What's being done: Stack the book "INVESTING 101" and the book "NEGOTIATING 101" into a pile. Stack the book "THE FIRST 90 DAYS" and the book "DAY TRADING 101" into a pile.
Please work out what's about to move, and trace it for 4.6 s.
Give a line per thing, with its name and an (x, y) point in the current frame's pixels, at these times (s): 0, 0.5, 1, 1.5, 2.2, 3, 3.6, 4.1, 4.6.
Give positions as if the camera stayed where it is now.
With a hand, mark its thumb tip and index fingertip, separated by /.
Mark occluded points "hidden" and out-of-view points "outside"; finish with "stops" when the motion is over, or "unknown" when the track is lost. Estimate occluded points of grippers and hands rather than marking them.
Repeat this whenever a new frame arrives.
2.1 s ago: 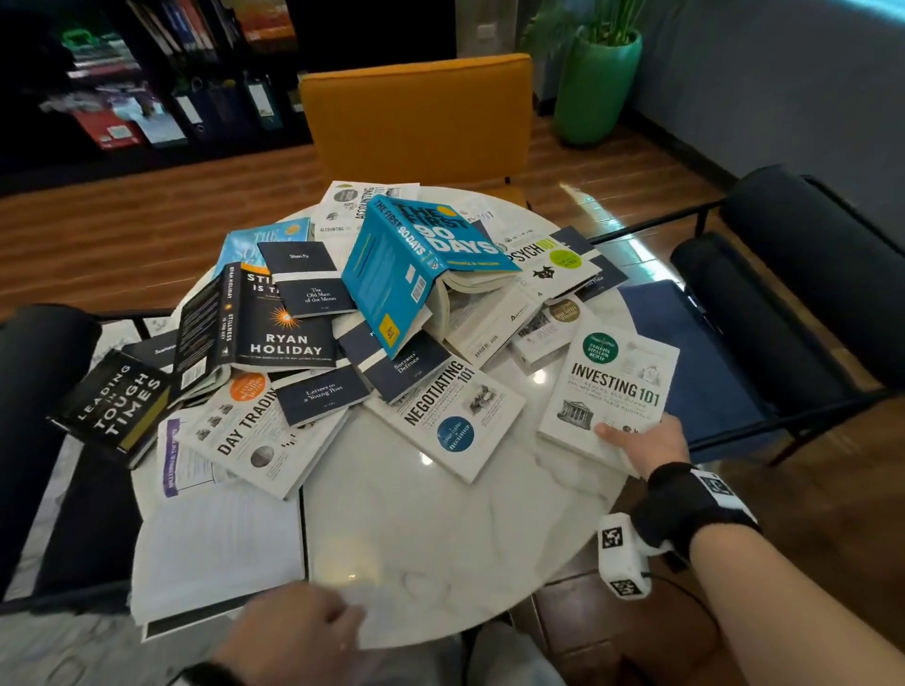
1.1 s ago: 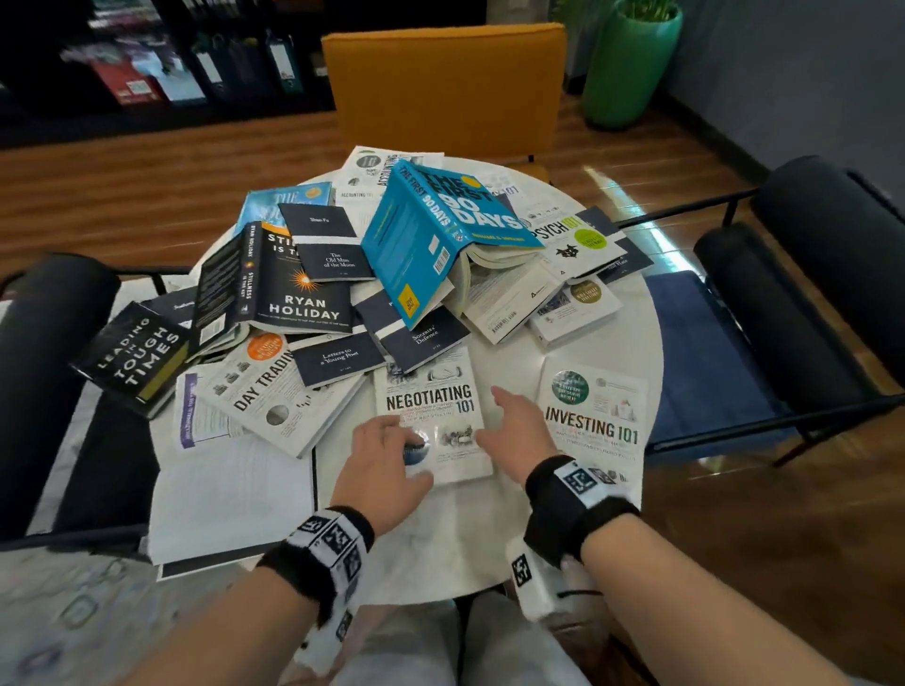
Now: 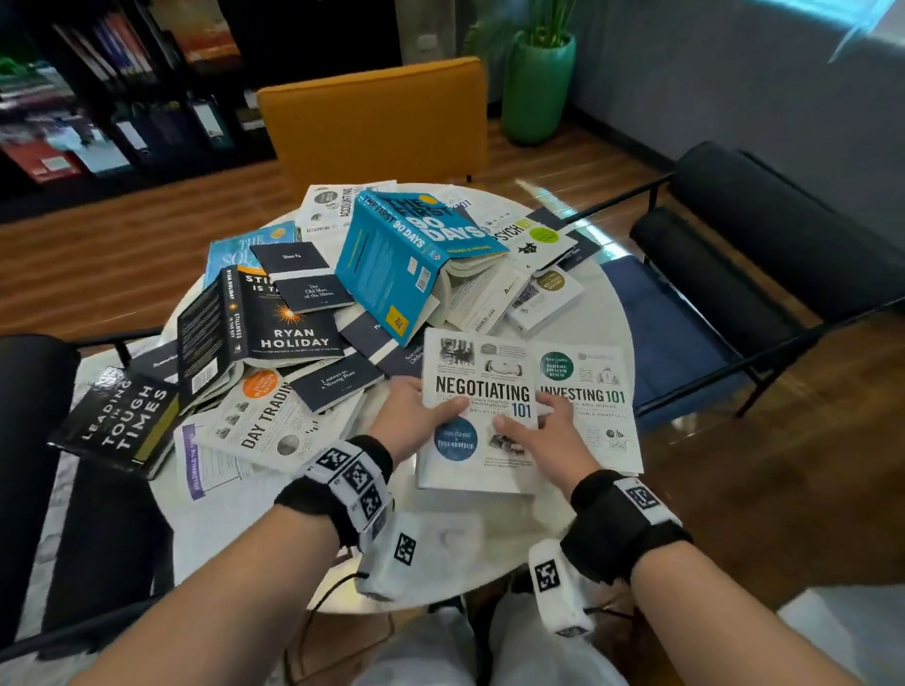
white NEGOTIATING 101 book: (479, 410) (584, 396) (583, 396) (560, 383) (554, 369) stops
blue THE FIRST 90 DAYS book: (414, 252) (414, 252) (414, 252) (414, 252) (421, 238) (391, 232) (385, 339) (423, 460) (434, 492)
left hand: (462, 402)/(440, 393) (588, 419)/(552, 398) (568, 415)/(550, 402) (557, 408)/(537, 394) (426, 275)/(419, 282) (389, 211)/(365, 237) (366, 344)/(352, 336) (428, 448)/(404, 444) (376, 451)/(359, 459)
right hand: (500, 422)/(533, 400) (606, 402)/(612, 387) (601, 408)/(604, 401) (580, 390)/(575, 381) (485, 280)/(480, 300) (434, 259)/(423, 255) (424, 333)/(422, 337) (440, 429)/(449, 358) (446, 437)/(455, 390)

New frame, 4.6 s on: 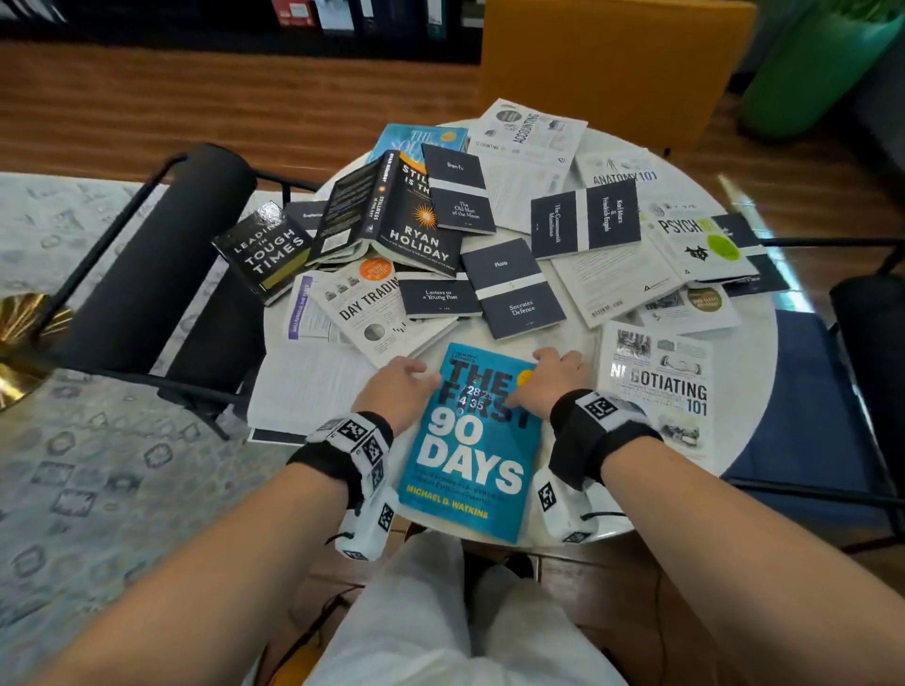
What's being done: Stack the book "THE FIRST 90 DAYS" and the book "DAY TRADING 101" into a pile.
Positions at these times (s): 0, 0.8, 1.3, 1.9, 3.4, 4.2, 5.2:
white DAY TRADING 101 book: (379, 311) (366, 315) (351, 338) (388, 341) (440, 338) (551, 329) (671, 393)
left hand: (440, 377)/(423, 376) (370, 321)/(351, 322) (321, 337)/(331, 349) (257, 394)/(240, 391) (310, 390)/(289, 384) (551, 335)/(511, 313) (674, 419)/(649, 395)
right hand: (508, 398)/(539, 361) (406, 312)/(408, 303) (367, 334)/(377, 339) (406, 333)/(412, 326) (463, 338)/(473, 328) (585, 334)/(576, 325) (733, 432)/(698, 417)

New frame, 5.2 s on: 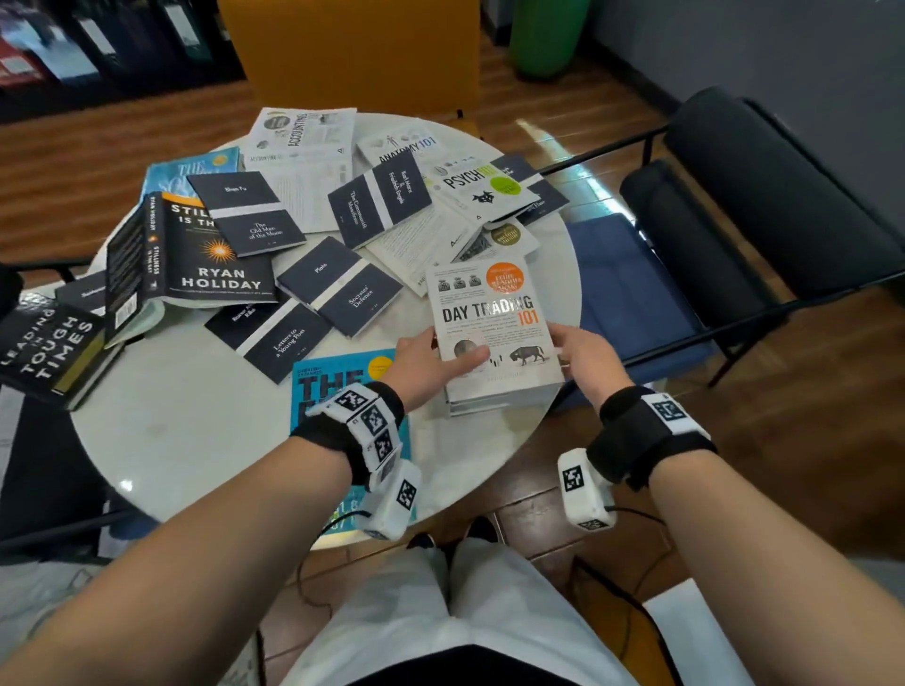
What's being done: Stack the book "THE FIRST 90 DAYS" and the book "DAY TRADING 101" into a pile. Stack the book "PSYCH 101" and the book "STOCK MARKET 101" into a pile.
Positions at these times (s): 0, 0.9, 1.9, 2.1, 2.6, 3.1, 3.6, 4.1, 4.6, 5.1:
dark Plato Socrates' Defence booklet: (339, 286) (339, 286) (339, 286) (339, 286) (345, 287) (329, 283) (321, 268) (314, 254) stops
dark Communist Manifesto booklet: (379, 199) (379, 199) (379, 199) (379, 199) (380, 194) (354, 170) (326, 286) (328, 286) (329, 274) (329, 274)
white PSYCH 101 book: (478, 190) (478, 190) (478, 190) (478, 190) (478, 190) (478, 190) (478, 190) (463, 187) (463, 187) (386, 167)
left hand: (494, 351)/(477, 338) (473, 404)/(451, 379) (436, 383)/(433, 367) (398, 266)/(394, 291) (346, 303)/(316, 269) (312, 297)/(301, 269) (324, 305)/(285, 285) (316, 299)/(286, 284) (324, 329)/(326, 317) (339, 145)/(312, 168)
right hand: (549, 340)/(526, 338) (546, 395)/(542, 371) (572, 324)/(555, 318) (508, 230)/(521, 249) (390, 185)/(418, 183) (370, 143)/(375, 123) (323, 240)/(325, 231) (461, 177)/(467, 177) (483, 195)/(492, 200) (397, 199)/(400, 194)

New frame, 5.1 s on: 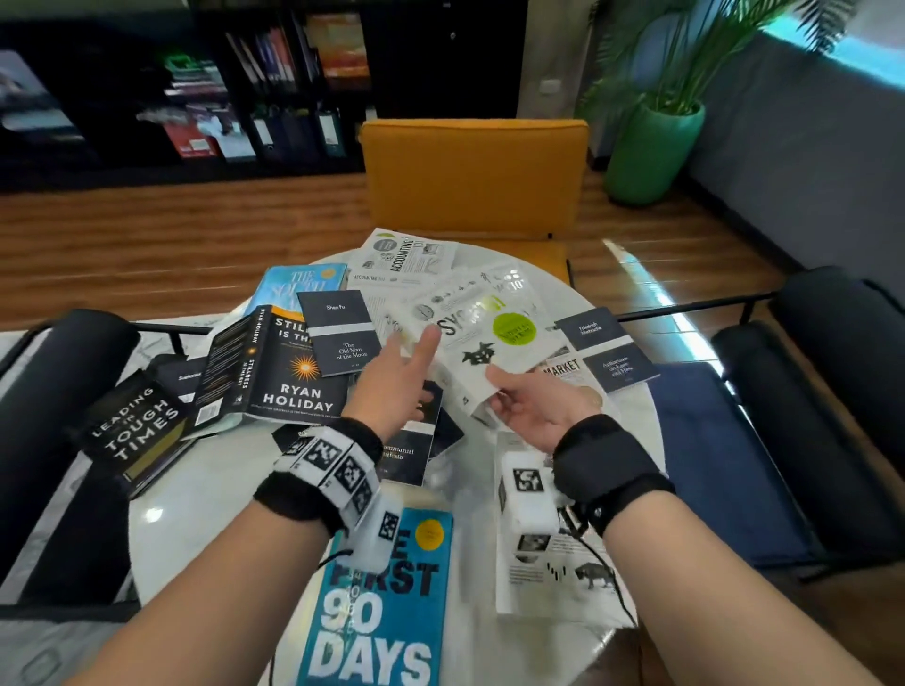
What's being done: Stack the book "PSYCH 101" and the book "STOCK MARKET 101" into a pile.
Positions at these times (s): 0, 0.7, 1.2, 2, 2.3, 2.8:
white PSYCH 101 book: (478, 337) (519, 439) (567, 515) (566, 523) stops
left hand: (439, 326)/(407, 327) (496, 425)/(448, 385) (552, 495)/(532, 480) (505, 382)/(482, 396) (537, 392)/(501, 368) (525, 360)/(505, 324)
right hand: (483, 372)/(487, 367) (540, 420)/(567, 401) (589, 500)/(600, 482) (634, 427)/(632, 432) (594, 425)/(602, 421) (601, 421)/(604, 416)

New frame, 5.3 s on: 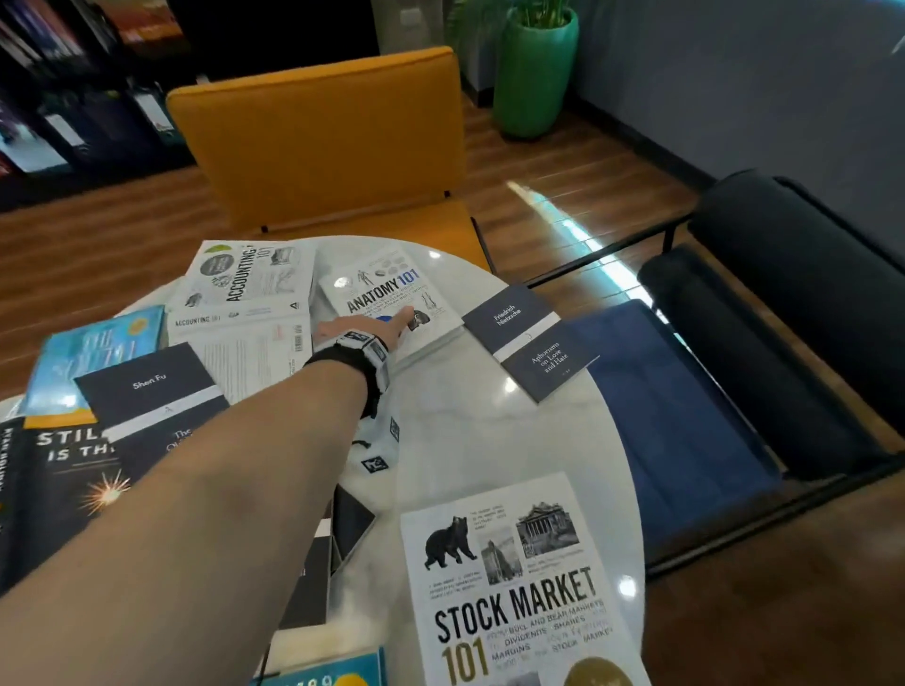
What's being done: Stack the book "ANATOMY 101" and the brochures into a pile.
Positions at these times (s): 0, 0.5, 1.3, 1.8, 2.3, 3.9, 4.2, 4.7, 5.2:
dark Friedrich Nietzsche booklet: (529, 339) (529, 339) (529, 339) (529, 339) (529, 339) hidden hidden hidden (255, 529)

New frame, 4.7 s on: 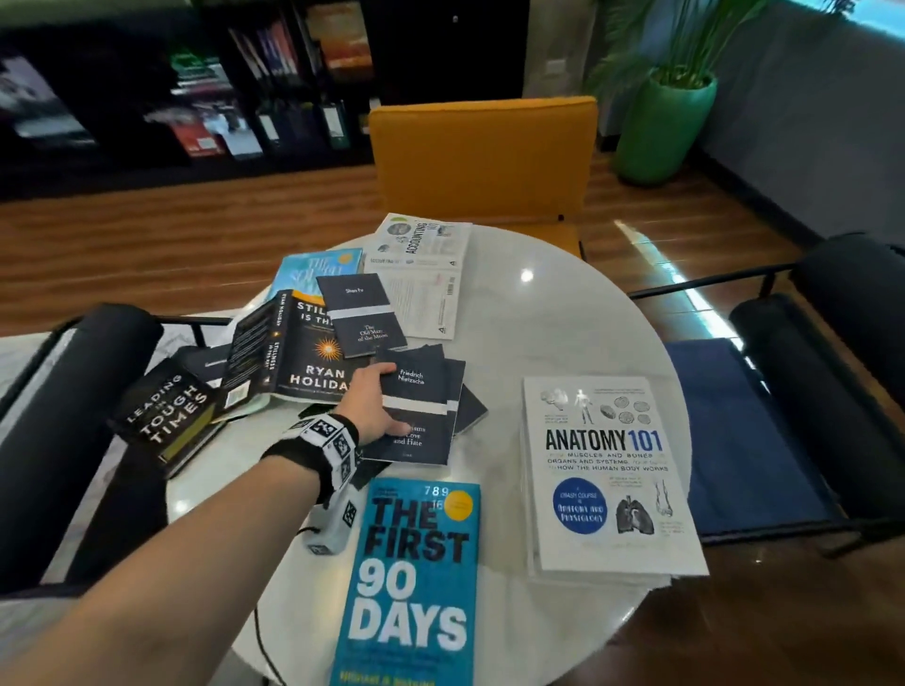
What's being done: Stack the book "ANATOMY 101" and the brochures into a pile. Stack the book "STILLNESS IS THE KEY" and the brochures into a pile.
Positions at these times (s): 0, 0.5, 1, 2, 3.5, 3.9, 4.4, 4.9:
blue THE FIRST 90 DAYS book: (410, 583) (410, 583) (410, 583) (410, 583) (387, 566) (272, 538) (258, 533) (258, 533)
white ANATOMY 101 book: (608, 471) (608, 471) (601, 465) (573, 307) (579, 293) stops
black STILLNESS IS THE KEY book: (287, 351) (287, 351) (287, 351) (287, 351) (287, 351) (287, 351) (290, 352) (301, 336)

